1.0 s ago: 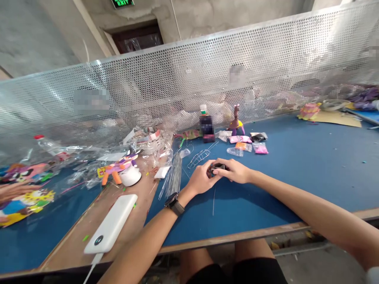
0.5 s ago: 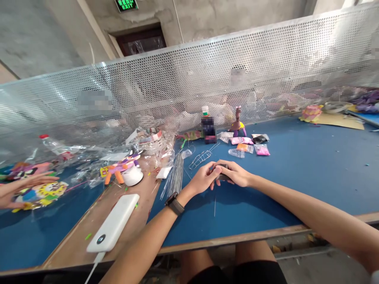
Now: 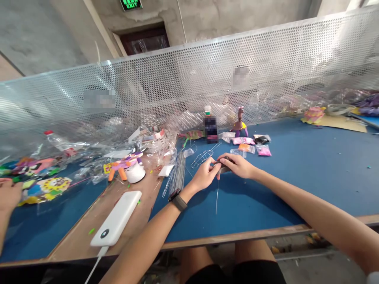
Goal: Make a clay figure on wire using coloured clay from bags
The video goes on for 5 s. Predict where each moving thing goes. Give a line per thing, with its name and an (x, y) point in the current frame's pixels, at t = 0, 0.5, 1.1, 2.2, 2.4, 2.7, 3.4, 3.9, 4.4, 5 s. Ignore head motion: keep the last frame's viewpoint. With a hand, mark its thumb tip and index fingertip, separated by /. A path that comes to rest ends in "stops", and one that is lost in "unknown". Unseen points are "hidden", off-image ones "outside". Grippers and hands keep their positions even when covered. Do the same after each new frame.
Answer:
dark brown clay lump: (220, 165) (222, 161) (222, 167) (220, 165) (223, 164) (223, 169) (219, 165) (217, 163) (220, 167) (224, 174)
left hand: (222, 164)/(218, 168) (219, 162)/(217, 164) (216, 161)/(213, 165) (221, 169)/(216, 173) (223, 172)/(217, 176) (228, 178)/(223, 181) (223, 175)/(219, 179) (219, 164)/(215, 166) (217, 163)/(215, 154) (219, 170)/(222, 154)
right hand: (221, 160)/(217, 162) (224, 154)/(223, 155) (215, 172)/(217, 171) (221, 155)/(229, 169) (226, 150)/(231, 163) (223, 153)/(226, 165) (218, 166)/(226, 168) (221, 161)/(226, 168) (217, 167)/(223, 174) (214, 183)/(216, 175)

